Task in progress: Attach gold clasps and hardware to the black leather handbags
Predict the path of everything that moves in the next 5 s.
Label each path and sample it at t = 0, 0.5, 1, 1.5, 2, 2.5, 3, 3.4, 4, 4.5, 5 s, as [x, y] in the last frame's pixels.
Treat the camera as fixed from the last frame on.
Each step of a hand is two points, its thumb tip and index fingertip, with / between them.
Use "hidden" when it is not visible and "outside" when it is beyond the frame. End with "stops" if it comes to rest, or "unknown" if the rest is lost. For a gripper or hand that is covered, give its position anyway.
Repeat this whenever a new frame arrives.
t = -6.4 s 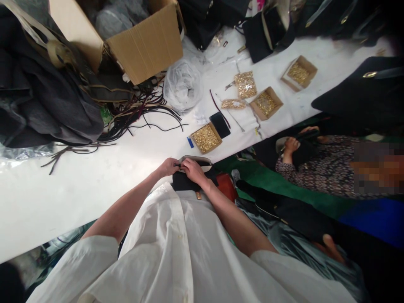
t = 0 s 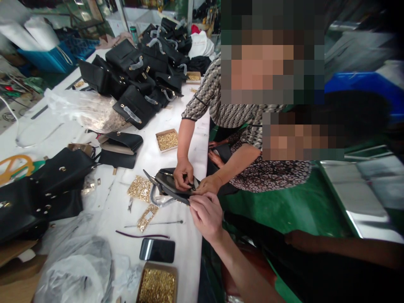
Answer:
black leather handbag with open flap and gold clasp: [172, 186] [169, 188] [157, 212] [135, 271] outside outside outside hidden hidden hidden hidden
right hand: [193, 203]/[188, 204] [189, 206]/[185, 207] [178, 240]/[174, 246] outside outside unknown

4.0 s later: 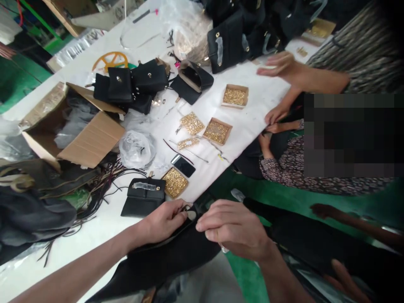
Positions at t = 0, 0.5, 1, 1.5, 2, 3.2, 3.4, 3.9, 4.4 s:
black leather handbag with open flap and gold clasp: [167, 257] [145, 288] [141, 297] outside outside [156, 268] [157, 267] [155, 271] [151, 273]
left hand: [190, 212]/[188, 217] [179, 227]/[175, 233] [174, 240]/[174, 240] [176, 240]/[175, 239] [173, 245]/[173, 244] unknown
right hand: [210, 235]/[209, 243] [191, 265]/[188, 272] [187, 270]/[183, 282] [192, 278]/[198, 290] [182, 290]/[174, 280] [187, 243]/[182, 240] [188, 243]/[183, 242] [190, 244]/[182, 249] [188, 244]/[182, 249]

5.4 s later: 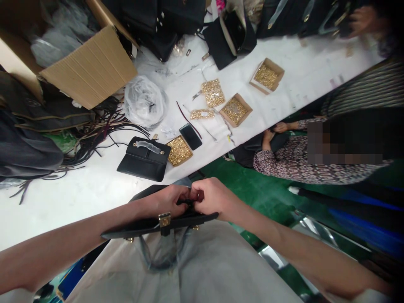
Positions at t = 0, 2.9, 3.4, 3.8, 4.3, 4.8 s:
black leather handbag with open flap and gold clasp: [162, 221] hidden [176, 195] [176, 189] [161, 175] [157, 183]

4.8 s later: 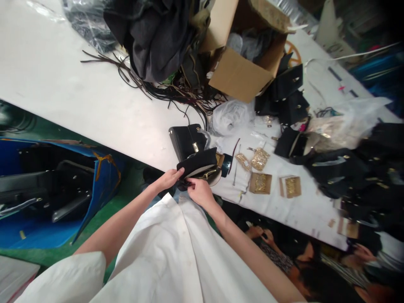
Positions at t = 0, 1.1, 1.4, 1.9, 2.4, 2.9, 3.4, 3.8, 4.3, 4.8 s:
black leather handbag with open flap and gold clasp: [200, 167] [193, 170] [192, 178] [191, 186] [192, 191] [190, 197] [189, 201] [190, 204] [188, 206] [188, 208]
left hand: [185, 168]/[177, 181] [179, 181]/[180, 169] [173, 191]/[175, 177] [174, 187]/[176, 181] [174, 193]/[175, 192] [173, 200]/[173, 201] [171, 204]/[175, 203] [173, 204]/[173, 198] [173, 208]/[178, 206] [175, 211]/[175, 212]
right hand: [191, 187]/[185, 181] [182, 179]/[182, 181] [179, 185]/[180, 189] [177, 187]/[175, 186] [178, 191]/[176, 191] [176, 199]/[174, 199] [177, 203]/[176, 203] [179, 205]/[178, 205] [179, 207]/[178, 208] [180, 209]/[179, 208]

